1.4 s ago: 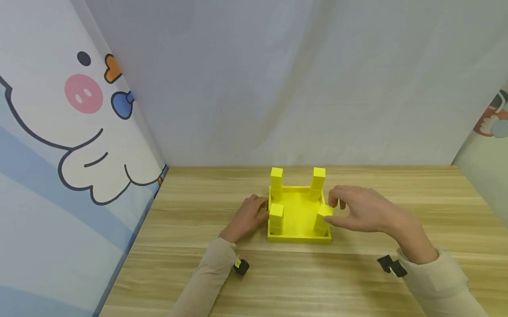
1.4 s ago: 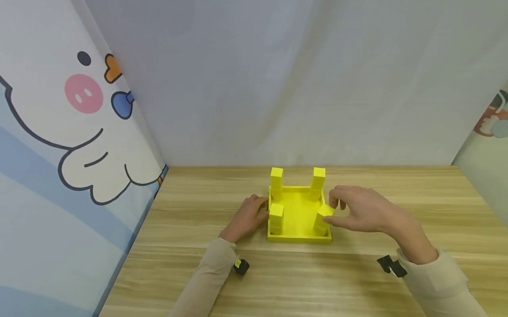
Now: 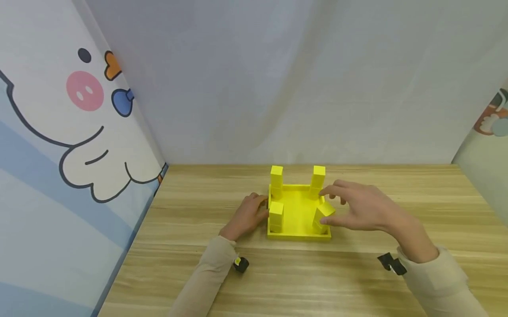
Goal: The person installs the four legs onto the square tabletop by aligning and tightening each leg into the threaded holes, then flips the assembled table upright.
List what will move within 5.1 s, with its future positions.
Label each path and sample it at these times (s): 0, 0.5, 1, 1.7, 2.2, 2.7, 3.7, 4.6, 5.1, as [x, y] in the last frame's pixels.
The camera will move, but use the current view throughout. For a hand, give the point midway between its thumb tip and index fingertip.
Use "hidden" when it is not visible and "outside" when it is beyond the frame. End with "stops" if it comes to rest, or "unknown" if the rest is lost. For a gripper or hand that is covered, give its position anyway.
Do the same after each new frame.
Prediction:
yellow square tabletop with attached legs: [299, 212] [299, 212] [299, 212] [299, 212] [299, 212] [300, 211] [303, 205] [313, 169] [312, 163]
yellow square table leg: [323, 217] [324, 217] [324, 218] [325, 217] [325, 217] [325, 217] [332, 207] [338, 128] hidden
left hand: [266, 201] [266, 201] [266, 201] [265, 201] [266, 203] [269, 204] [269, 196] [266, 175] [273, 169]
right hand: [314, 207] [321, 211] [322, 210] [325, 200] [318, 205] [318, 204] [327, 197] [334, 175] [336, 170]

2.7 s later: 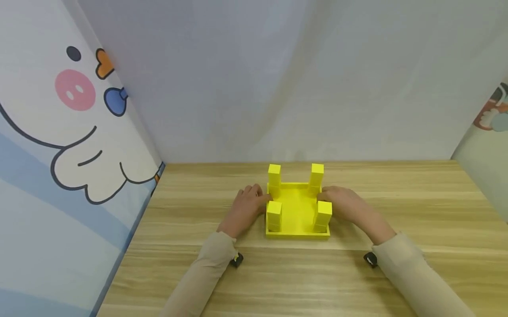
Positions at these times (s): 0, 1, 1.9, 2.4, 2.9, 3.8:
yellow square tabletop with attached legs: [298, 210] [300, 205] [311, 169] [309, 162] [306, 162] [302, 169]
yellow square table leg: [323, 216] [331, 206] [336, 126] hidden hidden hidden
left hand: [267, 203] [266, 195] [263, 174] [271, 168] [268, 166] [268, 172]
right hand: [316, 202] [325, 196] [332, 173] [334, 168] [323, 161] [319, 170]

